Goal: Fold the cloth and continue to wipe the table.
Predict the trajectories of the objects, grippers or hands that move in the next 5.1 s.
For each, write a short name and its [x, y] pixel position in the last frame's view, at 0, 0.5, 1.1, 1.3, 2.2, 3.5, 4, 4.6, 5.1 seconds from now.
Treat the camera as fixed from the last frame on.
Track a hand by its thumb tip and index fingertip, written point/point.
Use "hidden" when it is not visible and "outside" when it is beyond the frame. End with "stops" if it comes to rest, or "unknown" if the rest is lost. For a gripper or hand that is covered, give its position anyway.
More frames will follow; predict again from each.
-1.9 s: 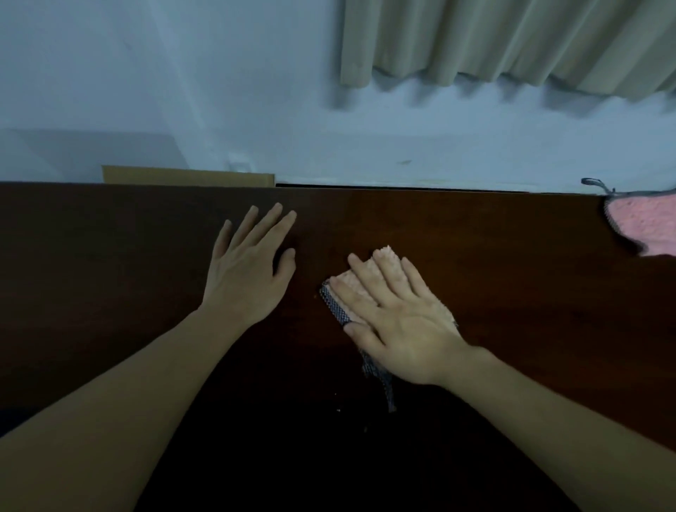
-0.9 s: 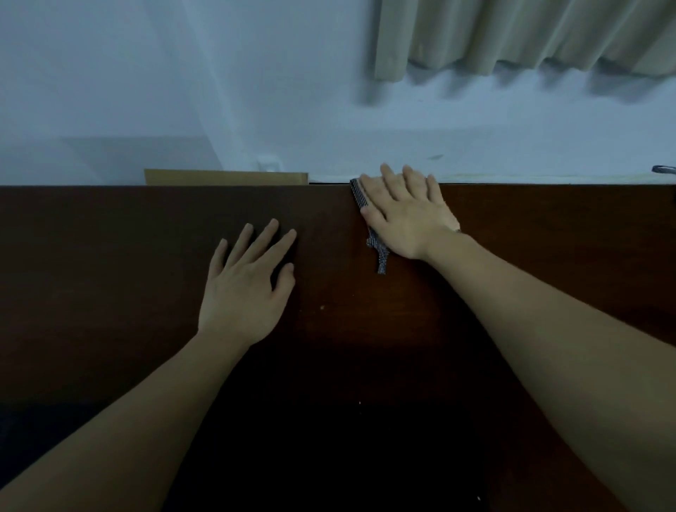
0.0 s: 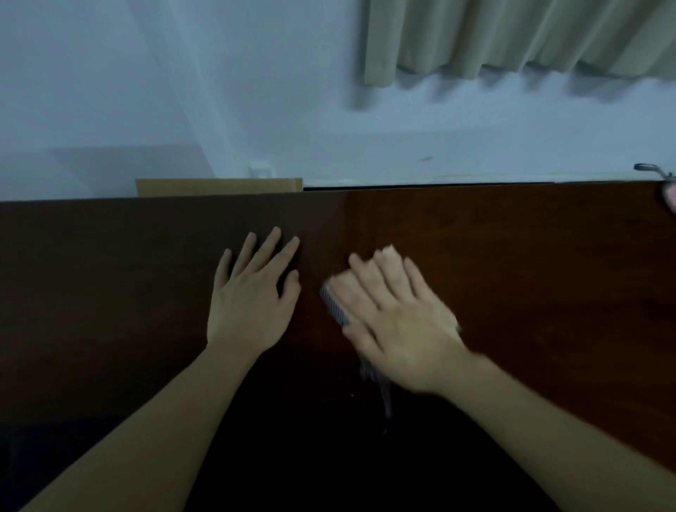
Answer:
folded pale pink cloth with gray trim: [389, 304] [391, 213] [366, 225] [348, 238] [302, 323] [203, 330] [230, 256] [238, 219] [208, 273]
left hand: [294, 268]/[292, 231] [294, 267]/[292, 231] [206, 266]/[214, 228] [205, 270]/[212, 234] [205, 270]/[212, 234] [115, 277]/[128, 240] [116, 276]/[127, 239] [118, 276]/[128, 240] [116, 275]/[111, 235]
right hand: [347, 320]/[335, 273] [356, 210]/[357, 178] [328, 222]/[328, 188] [308, 237]/[309, 201] [259, 354]/[249, 307] [157, 356]/[154, 307] [188, 260]/[189, 222] [195, 221]/[196, 188] [167, 283]/[157, 243]

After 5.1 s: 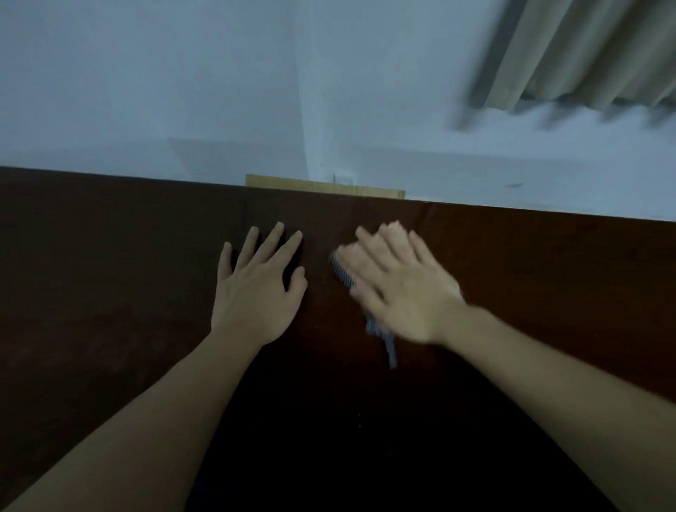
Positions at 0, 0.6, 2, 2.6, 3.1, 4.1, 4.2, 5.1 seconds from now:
folded pale pink cloth with gray trim: [394, 274] [330, 301] [301, 249] [259, 307] [221, 292] [255, 229] [253, 219] [213, 284]
left hand: [301, 264]/[295, 224] [218, 260]/[226, 223] [213, 262]/[221, 226] [170, 261]/[185, 226] [140, 262]/[154, 227] [137, 261]/[152, 227] [134, 264]/[151, 228] [139, 263]/[142, 223]
right hand: [356, 279]/[343, 238] [292, 312]/[282, 267] [263, 250]/[261, 212] [220, 324]/[214, 277] [177, 300]/[184, 255] [214, 235]/[212, 202] [213, 223]/[215, 192] [166, 297]/[169, 255]

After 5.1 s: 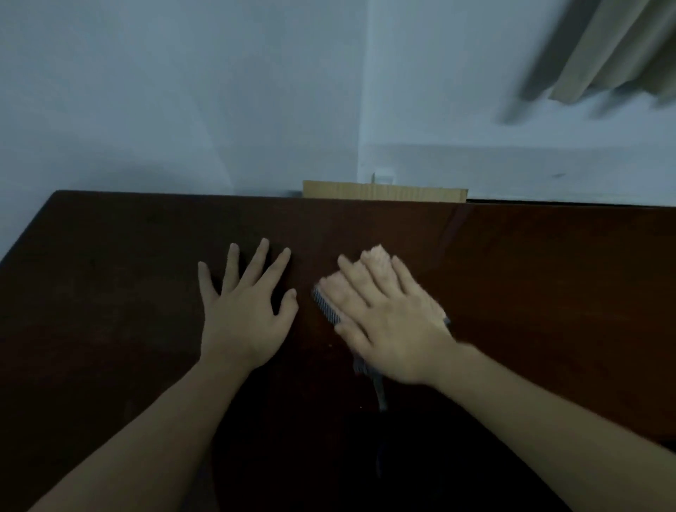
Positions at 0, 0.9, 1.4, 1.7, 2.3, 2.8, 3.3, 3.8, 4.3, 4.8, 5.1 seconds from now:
folded pale pink cloth with gray trim: [380, 304] [312, 304] [298, 304] [303, 264] [267, 317] [237, 273] [247, 216] [194, 295] [215, 294] [148, 291] [164, 230]
left hand: [291, 286]/[283, 244] [225, 269]/[229, 234] [225, 270]/[228, 232] [225, 270]/[228, 232] [160, 280]/[178, 242] [132, 287]/[146, 249] [133, 287]/[144, 247] [129, 286]/[143, 249] [236, 295]/[244, 249] [182, 296]/[197, 252] [200, 223]/[197, 192]
right hand: [339, 321]/[325, 276] [280, 321]/[265, 278] [258, 323]/[252, 279] [267, 270]/[261, 233] [226, 340]/[220, 301] [193, 281]/[200, 244] [210, 216]/[215, 189] [159, 300]/[172, 257] [280, 258]/[270, 231] [248, 266]/[256, 230] [248, 267]/[255, 232]

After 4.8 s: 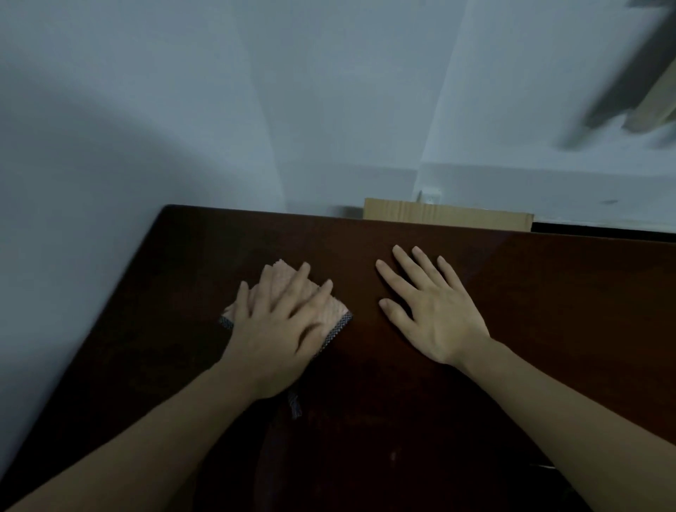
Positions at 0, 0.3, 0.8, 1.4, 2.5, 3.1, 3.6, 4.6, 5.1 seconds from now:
folded pale pink cloth with gray trim: [285, 315] [279, 251] [280, 274] [268, 266] [220, 278] [189, 265] [166, 255] [187, 370] [173, 348]
left hand: [323, 323]/[327, 277] [316, 245]/[309, 213] [312, 295]/[314, 254] [299, 274]/[303, 239] [257, 284]/[261, 256] unknown
right hand: [385, 295]/[379, 256] [383, 295]/[377, 257] [385, 295]/[377, 257] [385, 295]/[377, 258] [363, 291]/[362, 256] stops

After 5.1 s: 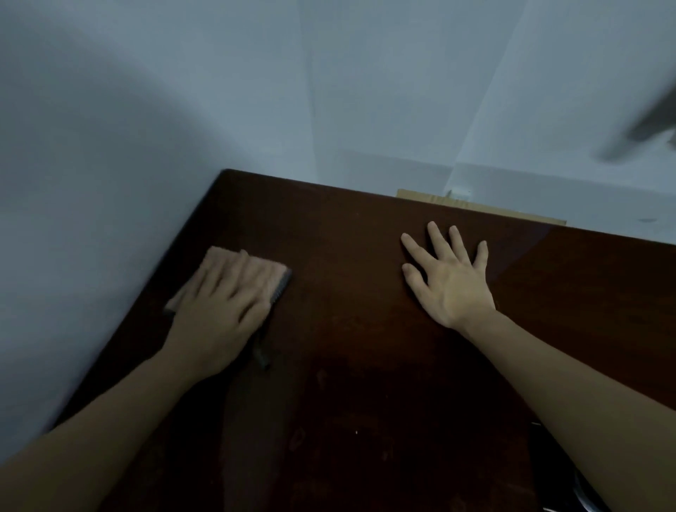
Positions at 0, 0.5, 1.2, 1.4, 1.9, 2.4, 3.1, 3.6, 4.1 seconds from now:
folded pale pink cloth with gray trim: [228, 292] [213, 262] [278, 266] [315, 341] [347, 327] [349, 313] [374, 329] [373, 377] [403, 312]
left hand: [260, 303]/[262, 281] [248, 263]/[242, 236] [316, 270]/[311, 240] [353, 364]/[361, 322] [305, 317]/[303, 275] [274, 305]/[273, 266] [295, 301]/[298, 265] stops
right hand: [406, 262]/[405, 233] [406, 262]/[405, 232] [407, 262]/[405, 234] [408, 263]/[405, 233] [387, 311]/[372, 276] [316, 324]/[308, 282] [341, 338]/[341, 290] [334, 396]/[337, 337] [368, 312]/[377, 271]

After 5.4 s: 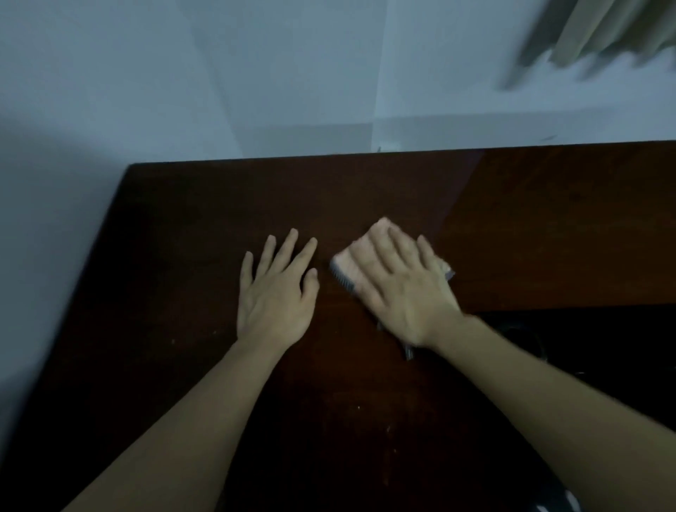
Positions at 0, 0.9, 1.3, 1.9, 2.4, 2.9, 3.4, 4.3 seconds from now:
folded pale pink cloth with gray trim: [391, 269] [406, 327] [413, 243] [413, 226] [423, 235] [423, 333] [436, 283] [487, 260]
left hand: [312, 265]/[310, 234] [312, 266]/[311, 234] [312, 266]/[310, 233] [312, 265]/[311, 232] [312, 266]/[311, 232] [313, 266]/[311, 231] [312, 265]/[309, 232] [431, 258]/[411, 230]
right hand: [361, 278]/[359, 241] [386, 357]/[366, 313] [383, 251]/[379, 218] [384, 233]/[379, 201] [398, 246]/[388, 209] [404, 362]/[384, 316] [413, 299]/[401, 260] [467, 273]/[448, 232]

